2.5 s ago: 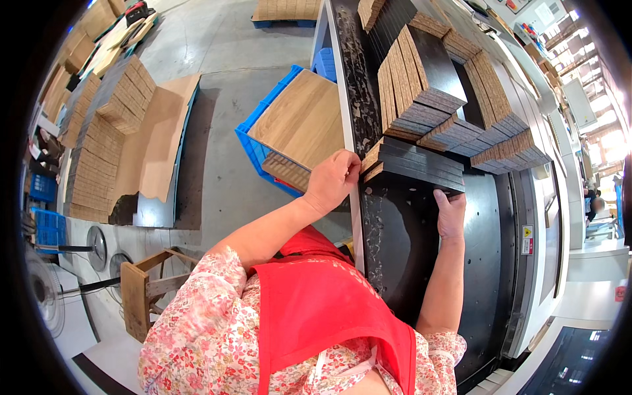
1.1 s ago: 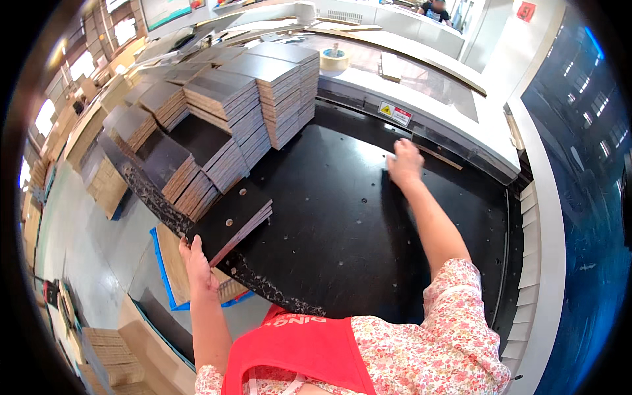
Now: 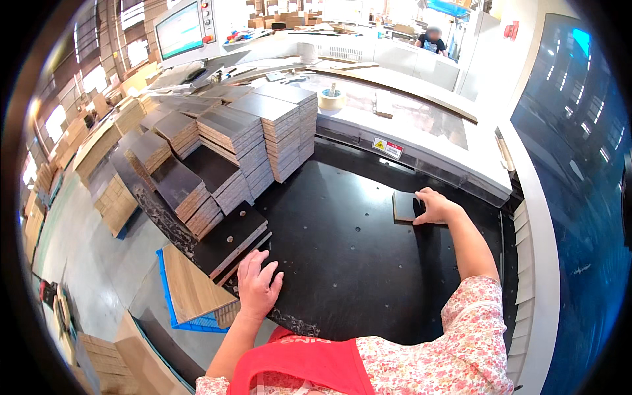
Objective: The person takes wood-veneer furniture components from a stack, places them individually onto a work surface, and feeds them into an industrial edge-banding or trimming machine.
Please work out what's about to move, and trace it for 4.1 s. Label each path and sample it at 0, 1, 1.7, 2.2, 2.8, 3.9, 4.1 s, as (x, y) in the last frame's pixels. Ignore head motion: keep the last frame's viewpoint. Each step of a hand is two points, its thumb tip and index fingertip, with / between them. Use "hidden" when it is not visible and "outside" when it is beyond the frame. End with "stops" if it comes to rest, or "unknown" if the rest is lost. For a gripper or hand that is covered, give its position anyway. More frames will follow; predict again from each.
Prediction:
small dark veneer board: (417, 207) (490, 215) (423, 238) (434, 188) (426, 184) (204, 164) (204, 164)
right hand: (416, 226)/(416, 194) (486, 208)/(507, 201) (428, 257)/(435, 221) (447, 192)/(443, 183) (439, 183)/(431, 173) (232, 213)/(229, 192) (190, 206)/(193, 168)

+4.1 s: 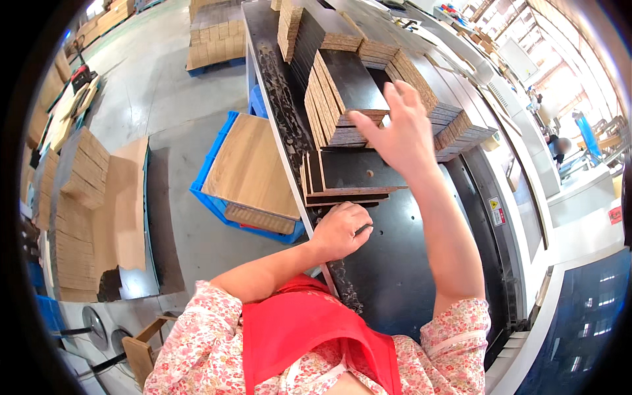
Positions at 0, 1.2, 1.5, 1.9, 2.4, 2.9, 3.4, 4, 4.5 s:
small dark veneer board: (354, 82) (458, 329) (459, 356) (449, 356) (461, 334) (499, 317) (505, 315) stops
left hand: (368, 230)/(366, 224) (356, 216)/(357, 213) (353, 211)/(355, 207) (351, 209)/(352, 205) (347, 207)/(349, 204) (341, 205)/(344, 202) (338, 205)/(340, 203) (338, 204)/(339, 203) (345, 211)/(345, 211)
right hand: (356, 117)/(386, 89) (452, 361)/(452, 339) (442, 386)/(450, 364) (408, 374)/(399, 360) (447, 343)/(449, 339) (490, 323)/(489, 321) (497, 319)/(499, 324) (496, 303)/(493, 316) (497, 304)/(495, 319)

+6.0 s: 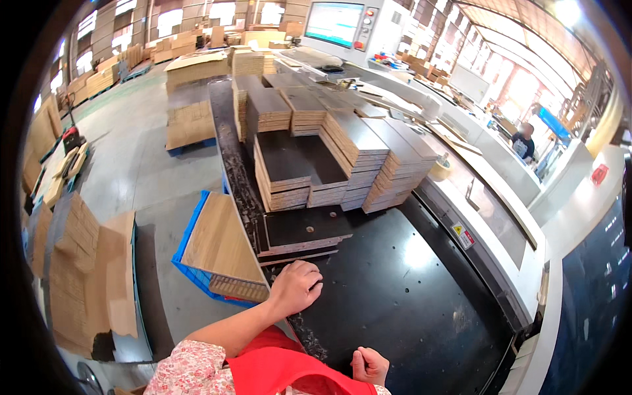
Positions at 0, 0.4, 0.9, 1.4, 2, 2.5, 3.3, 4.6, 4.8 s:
left hand: (319, 287)/(318, 280) (310, 284)/(311, 280) (304, 278)/(305, 273) (303, 276)/(305, 272) (304, 276)/(306, 272) (313, 280)/(313, 276) (313, 281)/(312, 277) (305, 274)/(306, 271) (304, 274)/(305, 271)
right hand: (357, 350)/(355, 357) (344, 354)/(346, 353) (337, 352)/(340, 351) (338, 351)/(340, 350) (338, 352)/(340, 351) (345, 355)/(347, 354) (348, 355)/(350, 353) (339, 352)/(339, 351) (339, 352)/(339, 351)

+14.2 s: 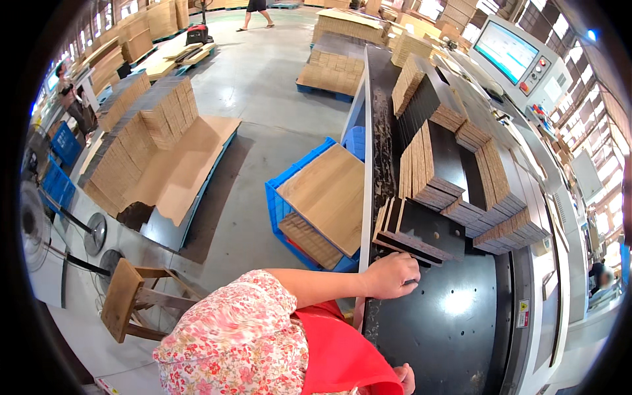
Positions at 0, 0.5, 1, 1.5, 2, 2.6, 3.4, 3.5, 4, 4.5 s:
left hand: (414, 286)/(413, 281) (414, 286)/(413, 280) (414, 287)/(414, 281) (406, 277)/(411, 272) (403, 273)/(408, 267) stops
right hand: (400, 367)/(395, 368) (404, 367)/(392, 370) (399, 367)/(392, 368) (390, 364)/(385, 364) stops

